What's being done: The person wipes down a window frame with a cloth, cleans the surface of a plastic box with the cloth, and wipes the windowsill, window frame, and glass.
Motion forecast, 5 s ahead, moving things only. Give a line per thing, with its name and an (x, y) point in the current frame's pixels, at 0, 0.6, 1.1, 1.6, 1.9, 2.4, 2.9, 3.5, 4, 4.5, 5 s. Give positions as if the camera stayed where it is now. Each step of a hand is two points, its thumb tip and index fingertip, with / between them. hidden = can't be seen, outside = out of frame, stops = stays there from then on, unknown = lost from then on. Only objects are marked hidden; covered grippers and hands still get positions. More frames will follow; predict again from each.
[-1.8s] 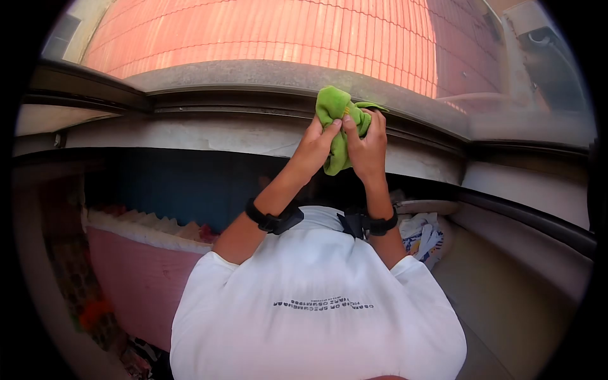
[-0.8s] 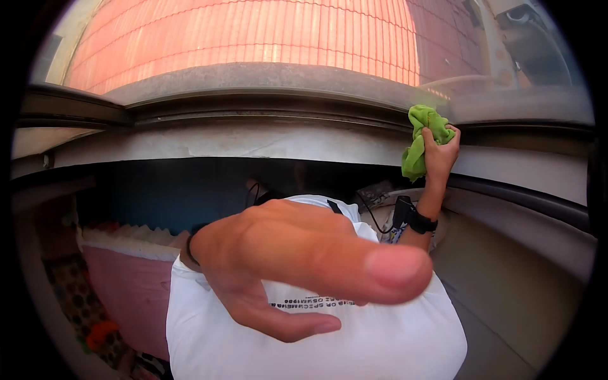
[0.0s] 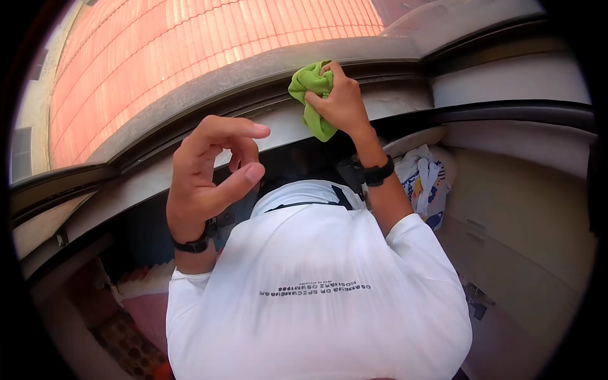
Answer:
green cloth: (313, 93) (287, 95) (307, 92) (240, 111) (302, 100) (218, 155) (196, 186) (157, 205) (129, 194) (114, 215) (95, 273)
left hand: (259, 167)/(258, 127) (291, 123)/(269, 95) (311, 113)/(293, 81) (250, 128)/(233, 99) (308, 131)/(290, 93) outside outside outside (150, 199)/(131, 200) (110, 214)/(103, 209) (97, 270)/(97, 267)
right hand: (308, 90)/(323, 73) (284, 98)/(298, 80) (298, 84)/(315, 72) (232, 111)/(244, 90) (298, 100)/(313, 84) (230, 160)/(209, 151) (204, 189)/(188, 177) (168, 203)/(150, 202) (139, 204)/(121, 203) (102, 219)/(96, 210) (92, 281)/(90, 275)

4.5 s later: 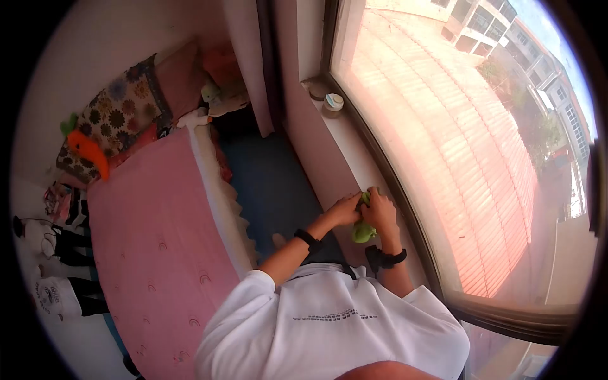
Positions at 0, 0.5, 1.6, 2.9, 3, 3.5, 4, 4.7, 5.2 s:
green cloth: (364, 218) (260, 136) (211, 63) (222, 50) (219, 51) (222, 50) (214, 50) (225, 43) (206, 49)
left hand: (363, 212)/(362, 194) (258, 134)/(258, 131) (199, 61)/(198, 68) (177, 10)/(175, 7) (175, 12)/(173, 9) (184, 73)/(186, 72) (189, 68)/(189, 64) (201, 67)/(199, 62) (202, 68)/(200, 62)
right hand: (363, 203)/(369, 191) (255, 133)/(263, 130) (218, 59)/(217, 62) (215, 55)/(217, 50) (209, 57)/(211, 52) (220, 54)/(218, 50) (206, 59)/(206, 55) (215, 51)/(217, 46) (202, 54)/(201, 52)

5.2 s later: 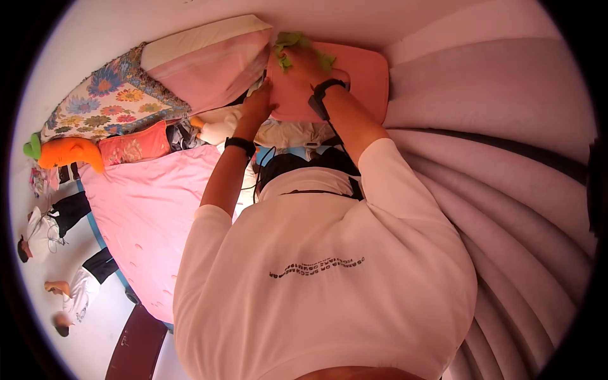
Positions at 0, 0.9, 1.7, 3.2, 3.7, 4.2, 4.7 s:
green cloth: (299, 49) (336, 87) (312, 102) (310, 90) (300, 88) (333, 99) (329, 78)
left hand: (276, 103)/(272, 77) (312, 91)/(313, 85) (297, 117)/(291, 100) (285, 107)/(296, 90) (276, 107)/(276, 91) (283, 71)/(286, 61) (299, 84)/(298, 76)
right hand: (285, 62)/(283, 54) (356, 103)/(358, 95) (325, 133)/(325, 117) (368, 102)/(358, 98) (339, 93)/(335, 74) (394, 68)/(402, 62) (360, 92)/(369, 83)

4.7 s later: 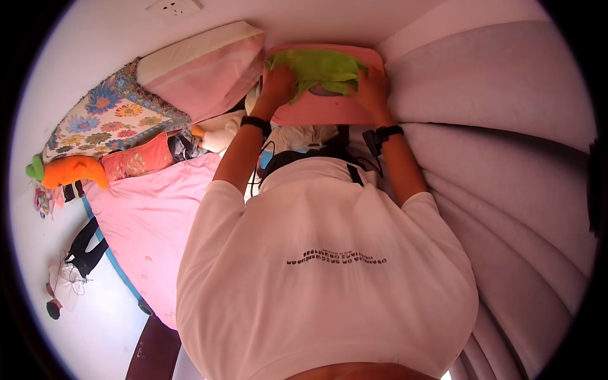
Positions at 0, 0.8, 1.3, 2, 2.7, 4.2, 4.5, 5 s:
green cloth: (321, 70) (276, 83) (350, 71) (287, 76) (323, 107) (337, 74) (359, 81) (362, 92)
left hand: (293, 79)/(291, 72) (277, 111)/(275, 92) (335, 83)/(338, 64) (292, 100)/(289, 84) (315, 129)/(314, 121) (324, 82)/(319, 57) (348, 88)/(355, 69) (355, 94)/(352, 83)
right hand: (354, 81)/(361, 71) (288, 92)/(271, 82) (362, 78)/(361, 63) (295, 75)/(283, 57) (336, 123)/(328, 102) (348, 75)/(367, 61) (367, 96)/(388, 88) (378, 88)/(381, 80)

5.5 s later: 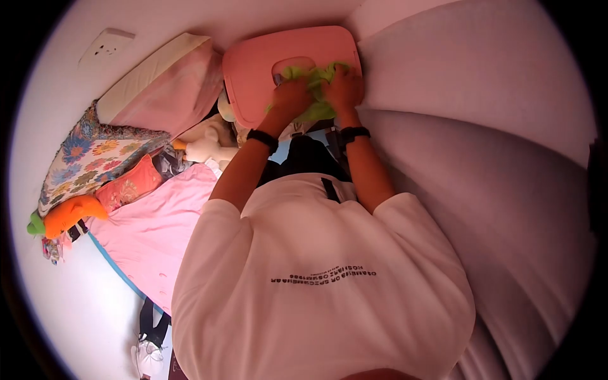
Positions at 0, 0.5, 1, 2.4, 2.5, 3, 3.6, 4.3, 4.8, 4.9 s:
green cloth: (316, 87) (256, 108) (313, 99) (302, 212) (318, 227) (383, 255) (398, 271) (430, 310) (421, 309) (422, 307)
left hand: (310, 92)/(303, 81) (252, 125)/(248, 116) (298, 118)/(299, 107) (295, 211)/(303, 200) (310, 229)/(319, 216) (374, 254)/(379, 241) (391, 266)/(398, 257) (408, 297)/(426, 288) (415, 290)/(422, 288) (414, 289)/(420, 288)
right hand: (325, 81)/(337, 66) (261, 119)/(266, 100) (327, 98)/(339, 84) (303, 204)/(299, 197) (320, 225)/(316, 213) (385, 260)/(401, 254) (393, 281)/(414, 274) (422, 309)/(438, 311) (416, 307)/(427, 311) (417, 304)/(428, 308)

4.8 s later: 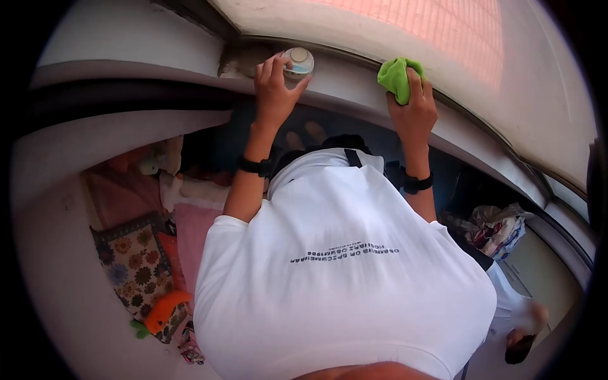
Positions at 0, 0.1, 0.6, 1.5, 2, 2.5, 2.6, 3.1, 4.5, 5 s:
green cloth: (398, 77) (390, 72) (439, 99) (241, 47) (382, 76) (239, 53) (239, 51) (289, 62) (253, 46) (283, 55)
small bottle with white lid and blue label: (297, 63) (297, 64) (296, 63) (233, 122) (227, 108) (233, 112) (231, 112) (238, 116) (234, 126) (235, 125)
left hand: (308, 75)/(291, 60) (306, 76)/(289, 64) (307, 75)/(292, 68) (251, 128)/(223, 129) (242, 116)/(215, 117) (248, 119)/(221, 116) (248, 121)/(220, 116) (252, 127)/(221, 120) (247, 134)/(219, 132) (250, 134)/(222, 130)
right hand: (393, 88)/(407, 66) (379, 82)/(394, 59) (430, 101)/(447, 91) (253, 60)/(245, 35) (398, 95)/(390, 68) (261, 60)/(229, 42) (255, 55)/(231, 40) (299, 81)/(296, 43) (259, 59)/(253, 26) (284, 71)/(279, 32)

